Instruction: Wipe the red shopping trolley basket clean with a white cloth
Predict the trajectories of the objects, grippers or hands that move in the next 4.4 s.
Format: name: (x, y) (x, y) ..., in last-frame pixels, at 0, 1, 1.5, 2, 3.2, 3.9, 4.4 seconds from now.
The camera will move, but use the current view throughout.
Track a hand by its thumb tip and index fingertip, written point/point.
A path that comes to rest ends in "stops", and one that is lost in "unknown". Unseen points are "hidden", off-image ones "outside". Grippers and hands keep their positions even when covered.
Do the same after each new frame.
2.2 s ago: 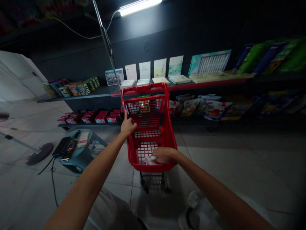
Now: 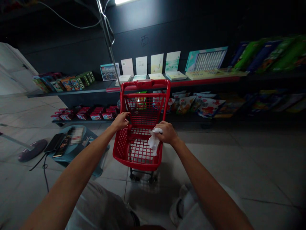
red shopping trolley: (142, 126) (149, 126) (148, 124) (153, 121) (159, 122) (160, 119) (164, 118)
white cloth: (154, 140) (148, 139) (147, 137) (147, 136) (152, 132) (153, 131) (154, 130)
left hand: (127, 121)/(131, 114) (126, 129)/(123, 117) (121, 130)/(118, 122) (123, 125)/(121, 121) (124, 122)/(120, 122) (125, 120)/(121, 119) (128, 119)/(123, 119)
right hand: (154, 133)/(155, 135) (149, 132)/(151, 135) (146, 134)/(148, 134) (149, 133)/(150, 132) (152, 133)/(154, 132) (151, 132)/(154, 130) (153, 132)/(151, 128)

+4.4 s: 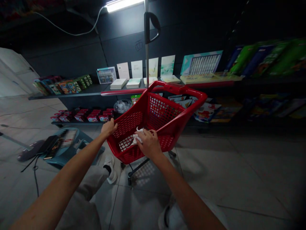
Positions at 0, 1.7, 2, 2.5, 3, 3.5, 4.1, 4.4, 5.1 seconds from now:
red shopping trolley: (151, 124) (151, 123) (150, 122) (148, 121) stops
white cloth: (138, 136) (171, 115) (176, 119) (163, 125) (139, 137) (165, 118) (127, 137) (148, 127) (128, 139)
right hand: (137, 138)/(135, 134) (174, 121)/(176, 118) (170, 124)/(174, 122) (157, 128)/(160, 127) (135, 142)/(138, 140) (161, 125)/(165, 122) (130, 146)/(127, 142) (151, 130)/(149, 126) (132, 142)/(131, 140)

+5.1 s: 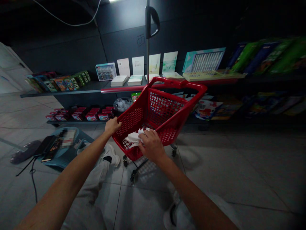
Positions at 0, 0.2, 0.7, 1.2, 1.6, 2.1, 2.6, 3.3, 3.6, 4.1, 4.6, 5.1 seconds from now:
red shopping trolley: (152, 119) (152, 119) (153, 119) (153, 120) (152, 120) (154, 120) (157, 120) (166, 122) (165, 123) (165, 122) (164, 123) (162, 122)
white cloth: (135, 138) (136, 138) (136, 138) (148, 130) (155, 125) (155, 126) (155, 128) (147, 136) (132, 144) (175, 125) (135, 147) (181, 117)
left hand: (120, 122)/(118, 122) (120, 122)/(118, 122) (121, 123)/(118, 123) (120, 123)/(118, 122) (120, 122)/(118, 122) (121, 121)/(120, 121) (123, 121)/(121, 121) (129, 121)/(127, 120) (128, 120)/(126, 120) (128, 121)/(125, 121) (124, 123)/(122, 122) (125, 122)/(123, 121)
right hand: (140, 141)/(139, 139) (141, 141)/(139, 139) (141, 142)/(139, 140) (150, 133)/(149, 131) (157, 128)/(156, 127) (157, 129)/(157, 127) (158, 130)/(158, 129) (151, 138)/(151, 137) (133, 149)/(134, 146) (175, 123)/(181, 124) (137, 143)/(140, 140) (188, 119)/(182, 113)

